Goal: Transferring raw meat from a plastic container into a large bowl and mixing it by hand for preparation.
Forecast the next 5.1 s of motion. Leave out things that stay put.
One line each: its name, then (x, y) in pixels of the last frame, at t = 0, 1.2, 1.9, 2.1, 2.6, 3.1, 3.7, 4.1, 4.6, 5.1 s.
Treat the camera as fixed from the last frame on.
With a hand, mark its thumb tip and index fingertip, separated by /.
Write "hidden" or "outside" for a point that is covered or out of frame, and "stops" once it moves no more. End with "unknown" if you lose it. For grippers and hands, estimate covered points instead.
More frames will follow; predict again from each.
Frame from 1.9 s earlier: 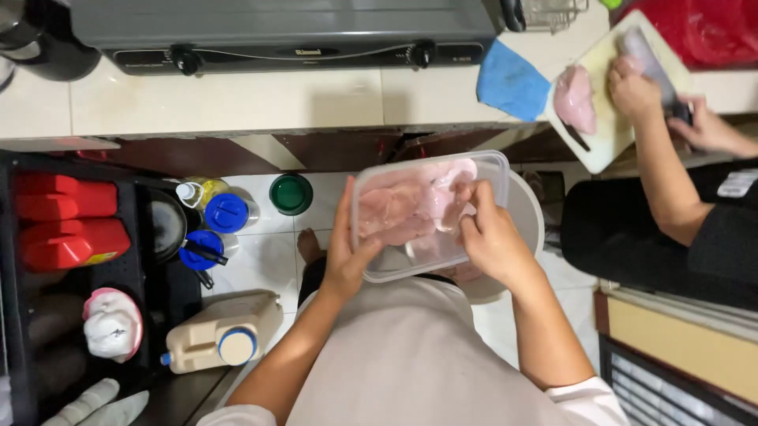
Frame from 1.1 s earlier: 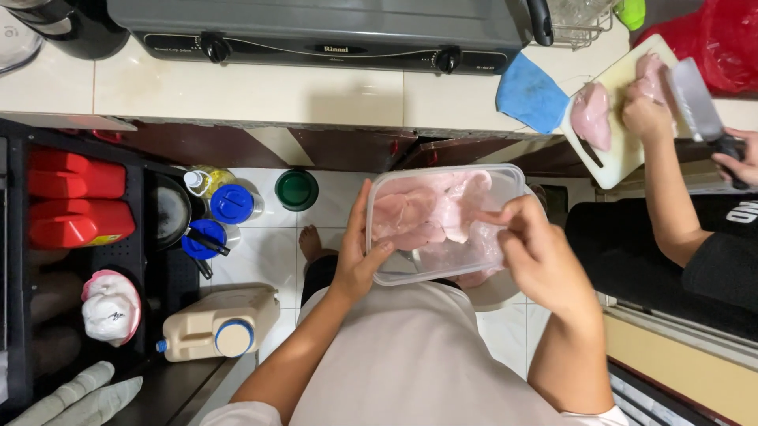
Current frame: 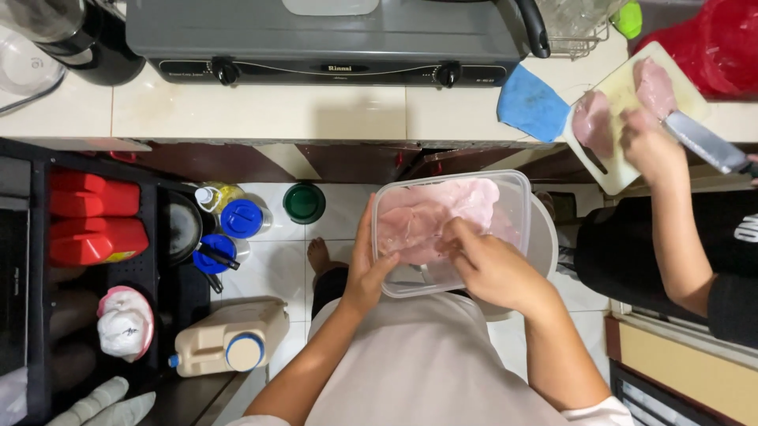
clear plastic container of raw chicken: (450, 233) (448, 244) (334, 241) (334, 252) (368, 255) (377, 259) (380, 259) (382, 255) (375, 253) (367, 259)
left hand: (393, 249)/(368, 195) (397, 241)/(395, 215) (300, 264)/(288, 233) (316, 264)/(292, 237) (347, 265)/(325, 233) (359, 265)/(329, 236) (366, 262)/(335, 236) (364, 258)/(335, 233) (355, 254)/(327, 231) (348, 264)/(319, 240)
right hand: (455, 256)/(448, 244) (477, 244)/(469, 232) (514, 242)/(509, 236) (474, 253)/(474, 232) (507, 238)/(507, 232) (481, 255)/(485, 254) (502, 243)/(508, 229) (507, 267)/(507, 266) (506, 242)/(513, 239) (455, 222)/(455, 223)

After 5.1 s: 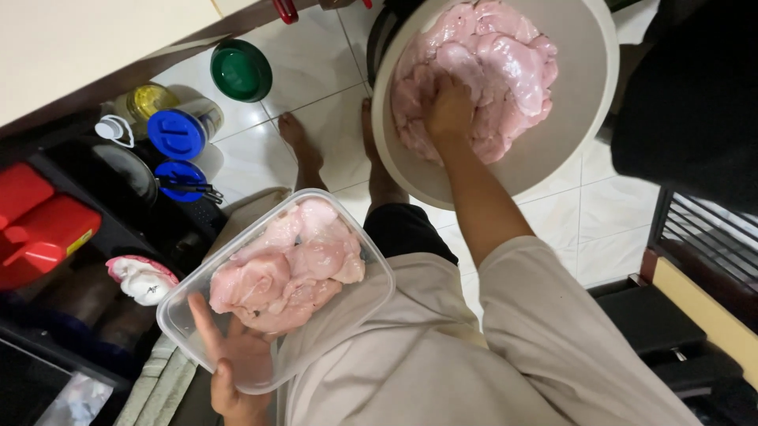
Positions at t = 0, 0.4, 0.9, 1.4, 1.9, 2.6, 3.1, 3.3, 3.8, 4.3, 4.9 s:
clear plastic container of raw chicken: (276, 290) (279, 290) (275, 296) (276, 296) (274, 299) (262, 311) (269, 305) (272, 302) (268, 308) (273, 304) (288, 308)
large heap of raw pink chicken pieces: (475, 83) (474, 84) (473, 88) (467, 97) (465, 100) (469, 86) (465, 88) (465, 93) (470, 90) (471, 90) (479, 86)
left hand: (227, 362)/(193, 292) (225, 364)/(192, 290) (225, 375)/(189, 299) (225, 372)/(192, 297) (226, 376)/(192, 302) (210, 385)/(178, 315) (219, 381)/(185, 309) (222, 376)/(188, 305) (221, 387)/(184, 311) (224, 385)/(186, 306) (242, 379)/(204, 308)
right hand: (432, 89)/(433, 87) (423, 88)/(431, 83) (439, 110)/(426, 94) (490, 104)/(505, 98) (476, 84)/(473, 70) (409, 112)/(413, 93) (434, 127)/(425, 110) (447, 119)/(450, 110) (455, 151)/(454, 134) (482, 133)/(482, 128) (485, 94)/(487, 74)

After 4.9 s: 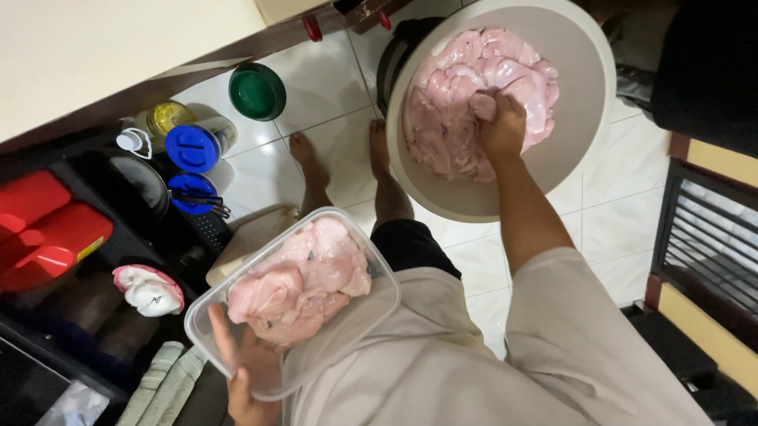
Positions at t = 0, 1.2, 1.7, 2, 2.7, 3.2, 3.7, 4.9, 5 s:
clear plastic container of raw chicken: (293, 303) (285, 301) (279, 294) (287, 284) (292, 283) (279, 294) (277, 306) (271, 288) (270, 289)
left hand: (245, 368)/(210, 301) (234, 375)/(195, 300) (231, 371)/(189, 297) (234, 358)/(193, 284) (236, 360)/(201, 280) (227, 374)/(191, 297) (237, 374)/(194, 314) (220, 356)/(182, 291) (216, 358)/(178, 290)
right hand: (485, 111)/(487, 93) (483, 166)/(482, 157) (495, 104)/(506, 112) (504, 108)/(518, 126) (495, 123)/(507, 100) (453, 156)/(439, 134) (430, 75)/(451, 40) (494, 74)/(496, 67) (490, 94)/(487, 95)

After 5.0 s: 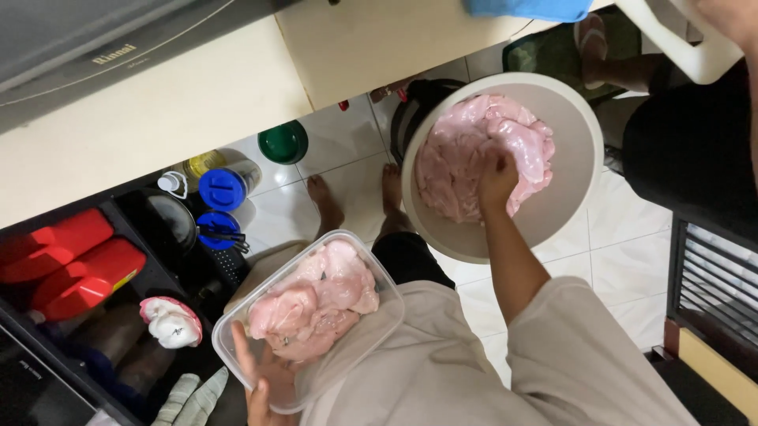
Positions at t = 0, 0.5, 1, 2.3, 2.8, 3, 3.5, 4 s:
clear plastic container of raw chicken: (308, 321) (307, 311) (322, 324) hidden hidden hidden (316, 321) (330, 320)
left hand: (266, 379)/(231, 320) (252, 376)/(229, 304) (278, 372)/(237, 312) unknown
right hand: (494, 152)/(491, 152) (501, 201)/(500, 197) (479, 162)/(493, 155) (441, 208)/(443, 207) (491, 155)/(496, 136) (481, 159)/(491, 141) (510, 162)/(515, 162) (537, 168)/(537, 150)

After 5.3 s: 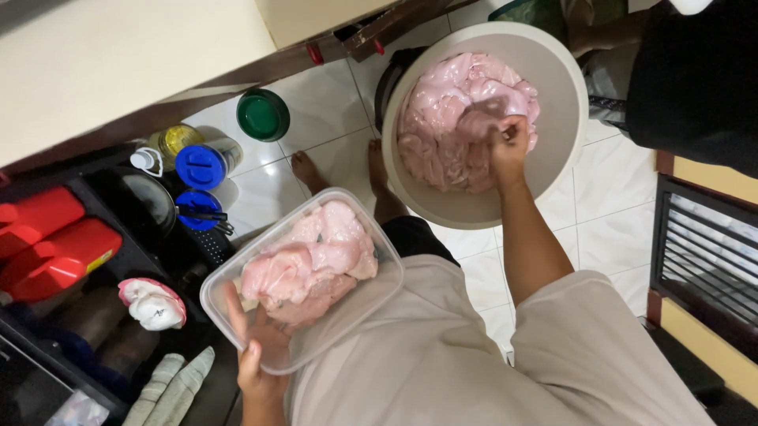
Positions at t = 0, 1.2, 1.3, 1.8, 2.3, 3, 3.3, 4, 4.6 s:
large heap of raw pink chicken pieces: (467, 121) (466, 108) (466, 104) (462, 119) (467, 123) (472, 117) (468, 121) (475, 122) (466, 121)
left hand: (256, 336)/(226, 277) (257, 375)/(220, 313) (251, 424)/(216, 355) (251, 346)/(218, 285) (255, 347)/(225, 286) (261, 338)/(227, 274) (261, 338)/(223, 278) (261, 344)/(227, 279) (259, 335)/(241, 286)
right hand: (498, 124)/(507, 121) (446, 104)/(453, 92) (448, 104)/(449, 100) (463, 129)/(459, 129) (477, 113)/(489, 107) (496, 159)/(499, 154) (506, 128)/(510, 116) (472, 160)/(480, 150) (479, 140)/(491, 143)

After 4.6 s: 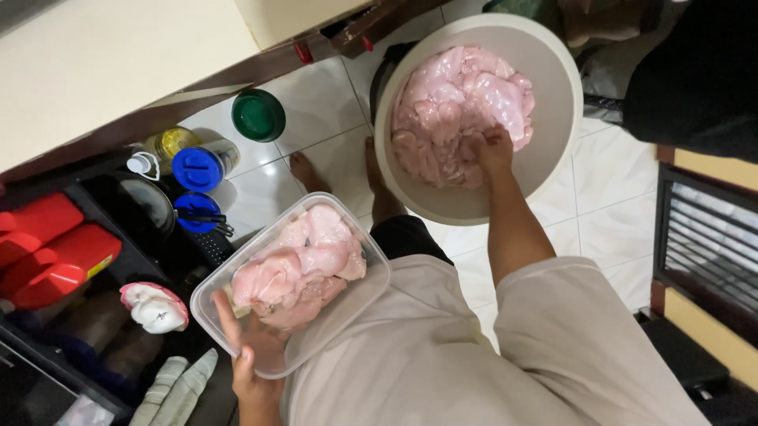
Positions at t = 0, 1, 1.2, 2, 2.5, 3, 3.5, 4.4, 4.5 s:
clear plastic container of raw chicken: (290, 284) (291, 278) (288, 273) (301, 249) (291, 270) (282, 266) (274, 262) (272, 277) (274, 277)
left hand: (249, 339)/(232, 290) (247, 343)/(214, 282) (250, 340)/(212, 282) (222, 315)/(216, 250) (222, 328)/(210, 266) (213, 333)/(200, 267) (209, 330)/(193, 267) (214, 344)/(196, 283) (220, 345)/(196, 286)
right hand: (474, 134)/(486, 136) (505, 165)/(503, 153) (495, 179)/(489, 163) (487, 176)/(483, 171) (480, 115)/(486, 110) (513, 116)/(519, 120) (510, 114)/(517, 109) (459, 124)/(462, 132) (464, 124)/(464, 129)

